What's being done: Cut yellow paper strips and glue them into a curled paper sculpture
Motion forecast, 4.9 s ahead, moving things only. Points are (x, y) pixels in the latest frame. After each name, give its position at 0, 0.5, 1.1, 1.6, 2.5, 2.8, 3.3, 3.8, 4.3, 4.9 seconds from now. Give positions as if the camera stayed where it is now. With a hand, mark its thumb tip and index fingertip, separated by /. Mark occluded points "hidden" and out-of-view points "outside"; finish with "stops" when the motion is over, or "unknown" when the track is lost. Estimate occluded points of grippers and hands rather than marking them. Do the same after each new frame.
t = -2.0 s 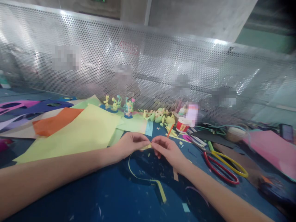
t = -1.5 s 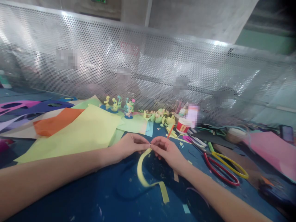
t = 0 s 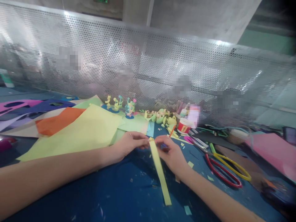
yellow paper strip: (160, 171) (160, 170) (160, 169) (162, 166) (165, 165) (165, 164) (163, 166) (153, 156) (152, 157) (156, 157)
left hand: (150, 141)/(150, 142) (151, 144)/(152, 145) (152, 146)/(151, 146) (152, 144)/(153, 146) (152, 147)/(153, 147) (151, 148)/(152, 149) (150, 143)/(152, 144) (151, 144)/(152, 145) (151, 145)/(153, 146) (150, 145)/(152, 147)
right hand: (153, 147)/(153, 146) (154, 145)/(155, 139) (153, 146)/(153, 146) (153, 146)/(152, 148) (153, 143)/(153, 147) (154, 143)/(154, 146) (155, 143)/(156, 147) (157, 145)/(152, 140) stops

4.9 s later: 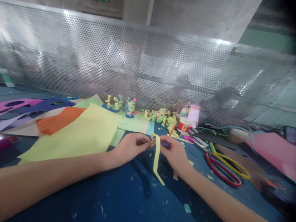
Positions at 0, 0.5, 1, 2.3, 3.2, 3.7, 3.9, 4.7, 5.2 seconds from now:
yellow paper strip: (157, 156) (156, 155) (151, 155) (150, 146) (149, 146) (150, 148) (150, 145) (152, 147) (155, 145)

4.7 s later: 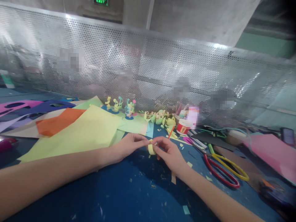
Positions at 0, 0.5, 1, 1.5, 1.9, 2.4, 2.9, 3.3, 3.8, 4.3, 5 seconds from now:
yellow paper strip: (151, 148) (154, 147) (151, 146) (152, 146) (155, 147) (155, 147) (156, 146) (160, 137) (151, 136) (151, 138) (152, 143)
right hand: (153, 146)/(152, 144) (154, 145)/(155, 140) (154, 144)/(154, 145) (153, 145)/(151, 146) (154, 144)/(153, 145) (154, 145)/(153, 144) (155, 143)/(153, 147) (164, 133)/(157, 150) (155, 144)/(153, 140) (154, 144)/(153, 143) (156, 143)/(154, 144)

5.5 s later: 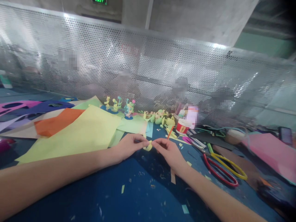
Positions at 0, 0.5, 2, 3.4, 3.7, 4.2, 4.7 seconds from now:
yellow paper strip: (149, 147) (149, 148) (149, 149) (154, 149) (154, 141) (154, 136) (154, 137)
left hand: (149, 142)/(149, 146) (150, 144)/(149, 148) (149, 142)/(149, 147) (150, 148)/(151, 150) stops

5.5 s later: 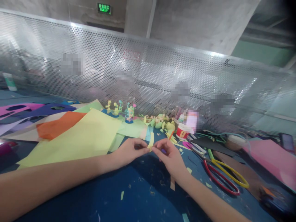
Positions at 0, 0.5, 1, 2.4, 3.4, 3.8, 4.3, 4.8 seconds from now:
yellow paper strip: (151, 141) (149, 144) (148, 145) (149, 152) (147, 151) (148, 151) (148, 152) (147, 149)
right hand: (154, 148)/(158, 148) (153, 149)/(152, 148) (152, 150)/(152, 151) (153, 148)/(154, 147) stops

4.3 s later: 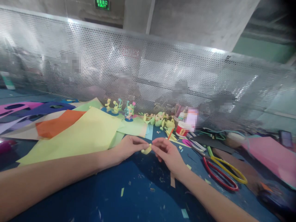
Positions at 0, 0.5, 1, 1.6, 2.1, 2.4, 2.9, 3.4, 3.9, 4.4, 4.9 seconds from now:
yellow paper strip: (148, 149) (147, 147) (146, 151) (147, 152) (150, 151) (148, 136) (153, 138) (157, 140) (156, 142) (158, 142) (150, 142)
right hand: (153, 146)/(153, 144) (153, 147)/(154, 144) (151, 151)/(150, 150) (151, 150)/(151, 149) (152, 148)/(154, 146) (152, 147)/(155, 143) (153, 146)/(154, 147) (152, 147)/(155, 151) (153, 146)/(154, 150) (153, 146)/(153, 149) (153, 148)/(151, 149)

